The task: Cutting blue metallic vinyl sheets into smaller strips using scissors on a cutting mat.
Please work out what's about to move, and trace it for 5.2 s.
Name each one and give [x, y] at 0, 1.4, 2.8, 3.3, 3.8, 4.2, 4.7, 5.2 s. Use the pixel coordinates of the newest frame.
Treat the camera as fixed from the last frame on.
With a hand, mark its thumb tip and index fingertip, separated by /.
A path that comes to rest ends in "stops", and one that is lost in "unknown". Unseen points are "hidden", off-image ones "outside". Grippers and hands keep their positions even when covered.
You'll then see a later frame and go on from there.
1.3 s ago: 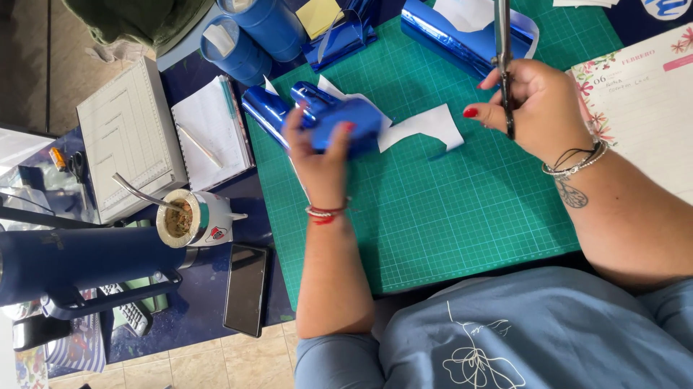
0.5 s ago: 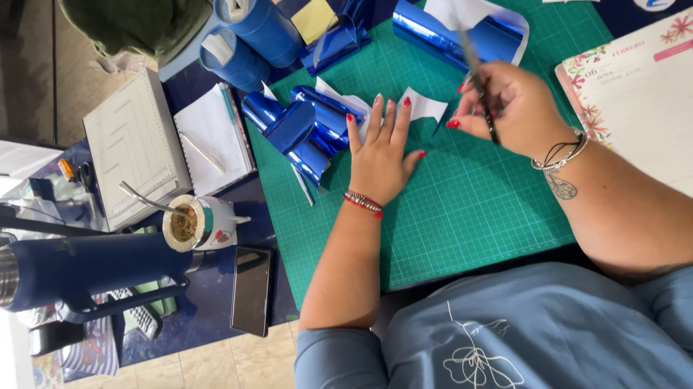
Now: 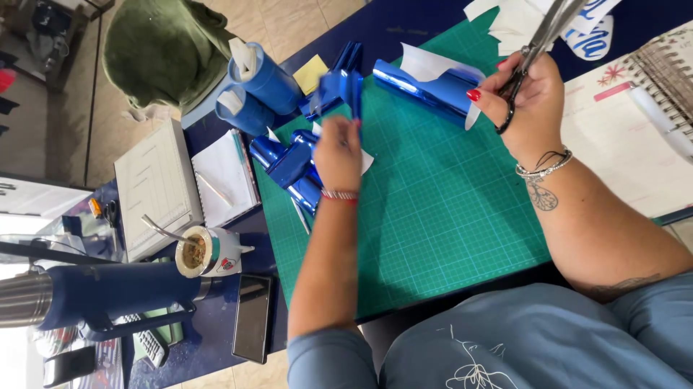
black-handled metal scissors: [531, 54] [520, 74] [460, 174] [463, 177] [466, 185] [465, 182] [455, 184] [451, 177]
large blue metallic vinyl sheet: [428, 86] [403, 145] [371, 194] [373, 199] [389, 216] [391, 214] [405, 213] [415, 203]
left hand: [356, 123]/[346, 127] [370, 177]/[350, 157] [332, 208]/[320, 204] [336, 210]/[321, 207] [351, 213]/[342, 190] [352, 209]/[342, 179] [362, 207]/[351, 171] [374, 202]/[364, 166]
right hand: [472, 92]/[504, 70] [471, 123]/[490, 85] [496, 221]/[456, 197] [495, 215]/[478, 203] [502, 217]/[482, 206] [499, 210]/[483, 203] [488, 222]/[484, 203] [490, 222]/[466, 204]

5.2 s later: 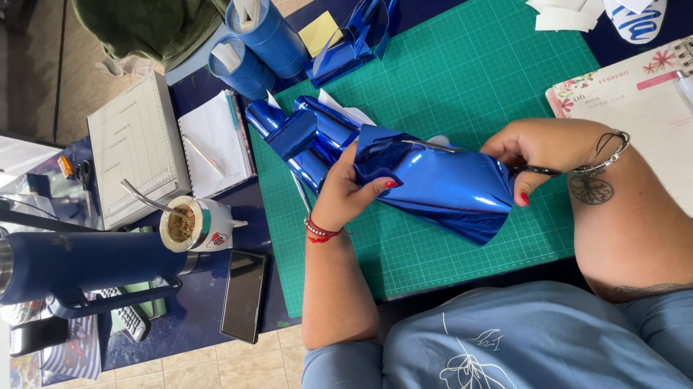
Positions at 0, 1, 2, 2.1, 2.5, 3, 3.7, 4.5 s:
black-handled metal scissors: [476, 158] [466, 160] [462, 159] [463, 159] [516, 62] [481, 92] [411, 46] [555, 57]
large blue metallic vinyl sheet: [435, 184] [446, 196] [472, 214] [478, 216] [436, 235] [431, 242] [428, 211] [425, 86]
curled blue and white vinyl strip: hidden hidden [438, 141] [438, 141] [491, 124] [470, 140] [362, 26] [362, 26]
left hand: [394, 179]/[386, 138] [403, 186]/[402, 146] [424, 201]/[422, 152] [430, 199]/[428, 154] [402, 216]/[402, 181] [412, 218]/[412, 184] [399, 191]/[395, 156] [343, 200]/[361, 111]
right hand: [516, 210]/[488, 189] [495, 197]/[465, 185] [487, 199]/[452, 168] [488, 197]/[456, 173] [479, 118]/[504, 82] [476, 133]/[487, 99] [386, 87]/[398, 70] [475, 86]/[519, 71]

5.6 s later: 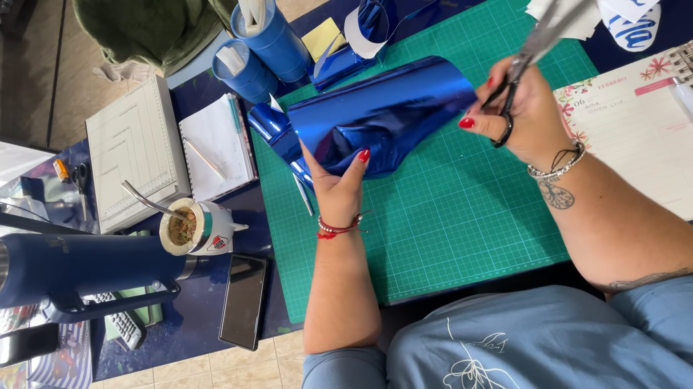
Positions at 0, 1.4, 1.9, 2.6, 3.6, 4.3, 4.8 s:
black-handled metal scissors: [520, 65] [454, 127] [470, 135] [496, 152] [454, 145] [453, 150] [438, 154]
large blue metallic vinyl sheet: [379, 117] [356, 114] [379, 127] [403, 157] [374, 118] [365, 124] [384, 115]
left hand: [364, 155]/[304, 132] [350, 162]/[283, 133] [359, 177]/[304, 132] [374, 186]/[337, 119] [383, 143]/[351, 124] [382, 143]/[349, 123] [397, 152]/[380, 131]
right hand: [464, 122]/[492, 88] [457, 197]/[443, 152] [482, 189]/[467, 162] [533, 191]/[511, 176] [478, 188]/[470, 171] [476, 182]/[460, 178] [456, 197]/[445, 180]

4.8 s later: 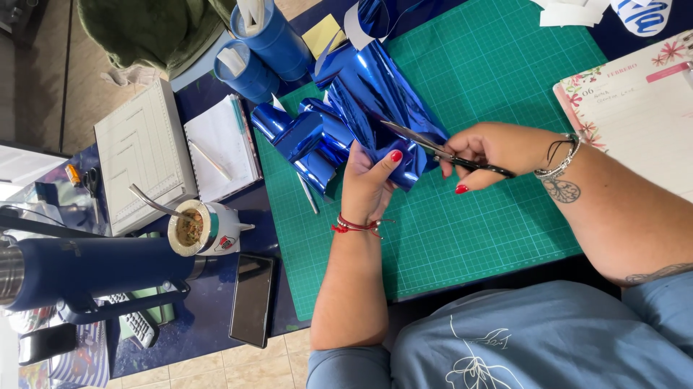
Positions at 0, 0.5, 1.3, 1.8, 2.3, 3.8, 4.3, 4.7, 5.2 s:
black-handled metal scissors: [440, 152] [432, 149] [428, 134] [427, 134] [431, 130] [450, 109] [466, 89] [468, 84] [477, 82]
large blue metallic vinyl sheet: [384, 113] [381, 117] [400, 121] [403, 125] [413, 129] [430, 141] [389, 131] [409, 128] [413, 120]
left hand: [398, 151]/[381, 130] [401, 154]/[384, 138] [425, 153]/[405, 139] [431, 152]/[408, 138] [440, 158]/[417, 142] [442, 170]/[418, 131] [410, 149]/[377, 129] [426, 151]/[384, 127] [409, 149]/[385, 131]
right hand: [459, 195]/[448, 178] [450, 193]/[442, 175] [438, 187]/[434, 165] [437, 186]/[433, 161] [449, 181]/[439, 158] [456, 146]/[450, 134] [447, 130]/[451, 114] [445, 133]/[452, 102] [451, 128]/[459, 101]

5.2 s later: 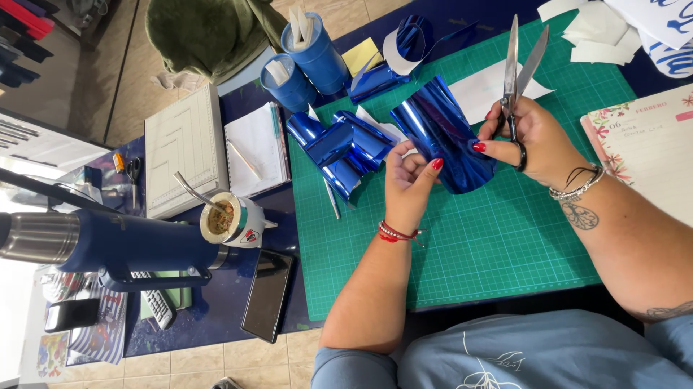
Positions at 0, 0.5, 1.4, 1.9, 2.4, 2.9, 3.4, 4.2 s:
black-handled metal scissors: [509, 105] [513, 100] [475, 113] [514, 99] [531, 97] [454, 183] stops
large blue metallic vinyl sheet: [444, 135] [370, 119] [335, 141] stops
white-backed blue vinyl rectangle: [489, 91] [489, 91] [492, 96] [453, 150] [417, 134] [345, 131] [354, 133] [353, 138]
left hand: [437, 163]/[415, 145] [370, 149]/[349, 133] [407, 155]/[397, 148] [448, 178]/[425, 134] [417, 164]/[402, 147] [342, 154]/[332, 139] [353, 159]/[344, 142] [354, 168]/[342, 144]
right hand: [480, 146]/[489, 121] [483, 143]/[493, 117] [488, 130]/[488, 114] [485, 141]/[493, 115] [482, 135]/[506, 107] [467, 242]/[452, 204] [460, 237]/[452, 203] [457, 218]/[456, 202]

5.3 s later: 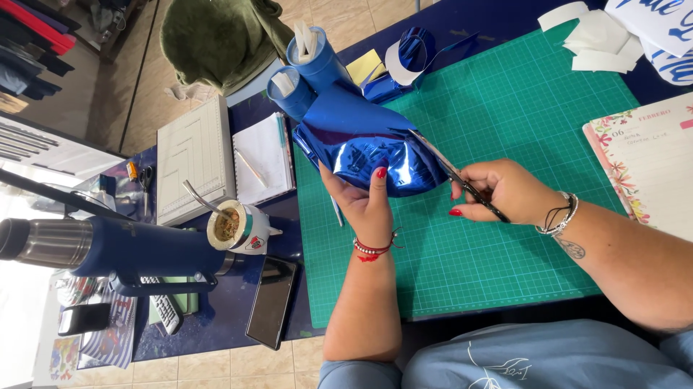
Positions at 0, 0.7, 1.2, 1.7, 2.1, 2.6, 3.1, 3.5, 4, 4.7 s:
black-handled metal scissors: [456, 176] [462, 167] [460, 162] [467, 162] [466, 163] [473, 160] [481, 164] [478, 141] [452, 179] [461, 165]
white-backed blue vinyl rectangle: [368, 143] [390, 142] [392, 138] [411, 141] [409, 144] [424, 152] [428, 170] [421, 118] [391, 147] [398, 153]
left hand: [379, 172]/[316, 159] [399, 170]/[335, 146] [399, 169]/[341, 135] [404, 175]/[356, 133] [407, 175]/[356, 133] [422, 186]/[384, 133] [419, 200]/[378, 135] [318, 199]/[366, 136] [401, 171]/[393, 158] [419, 172]/[417, 167]
right hand: [456, 215]/[456, 201] [459, 206]/[457, 189] [467, 200]/[465, 186] [472, 206]/[463, 184] [467, 206]/[468, 187] [476, 211]/[470, 188] [496, 212]/[482, 191] [465, 186]/[467, 165] [449, 226]/[449, 198] [459, 216]/[460, 193]

